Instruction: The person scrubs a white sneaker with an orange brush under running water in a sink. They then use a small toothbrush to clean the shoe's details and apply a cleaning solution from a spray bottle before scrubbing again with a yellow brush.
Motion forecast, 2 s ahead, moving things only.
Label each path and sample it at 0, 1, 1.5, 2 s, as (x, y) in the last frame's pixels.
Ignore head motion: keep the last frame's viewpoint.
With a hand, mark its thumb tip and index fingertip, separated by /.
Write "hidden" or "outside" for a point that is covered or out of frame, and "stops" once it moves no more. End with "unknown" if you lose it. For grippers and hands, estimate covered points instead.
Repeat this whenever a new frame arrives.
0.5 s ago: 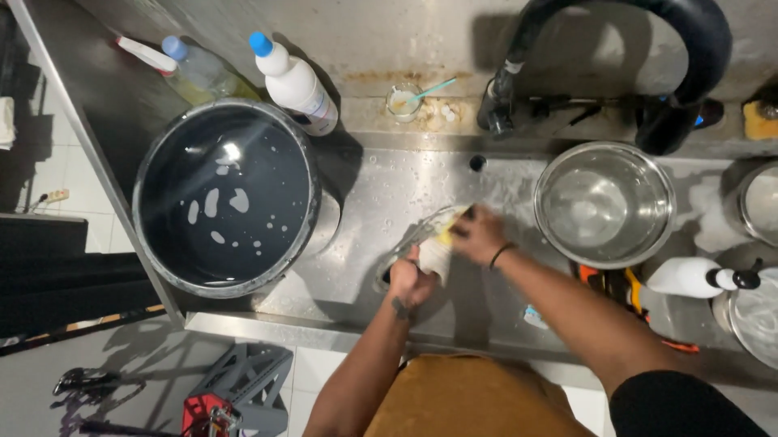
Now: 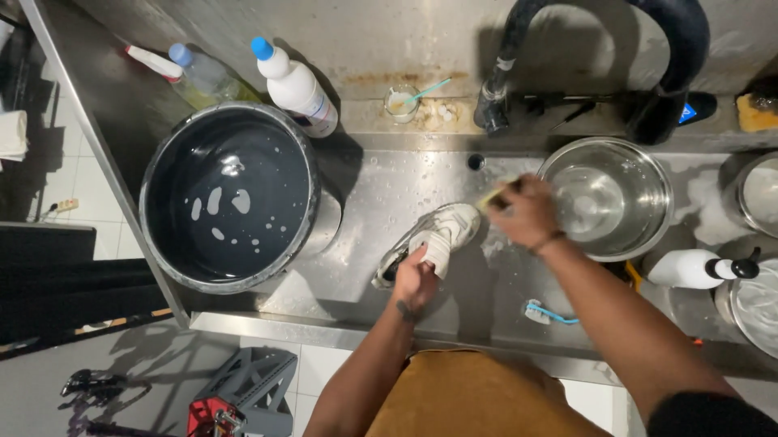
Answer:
yellow scrub brush: (496, 195) (451, 228) (495, 197) (458, 236)
left hand: (431, 238)/(440, 237) (415, 239)/(428, 246) (429, 230)/(432, 237) (416, 229)/(421, 236)
right hand: (494, 206)/(501, 196) (442, 236)/(445, 225) (492, 210)/(497, 189) (460, 240)/(464, 229)

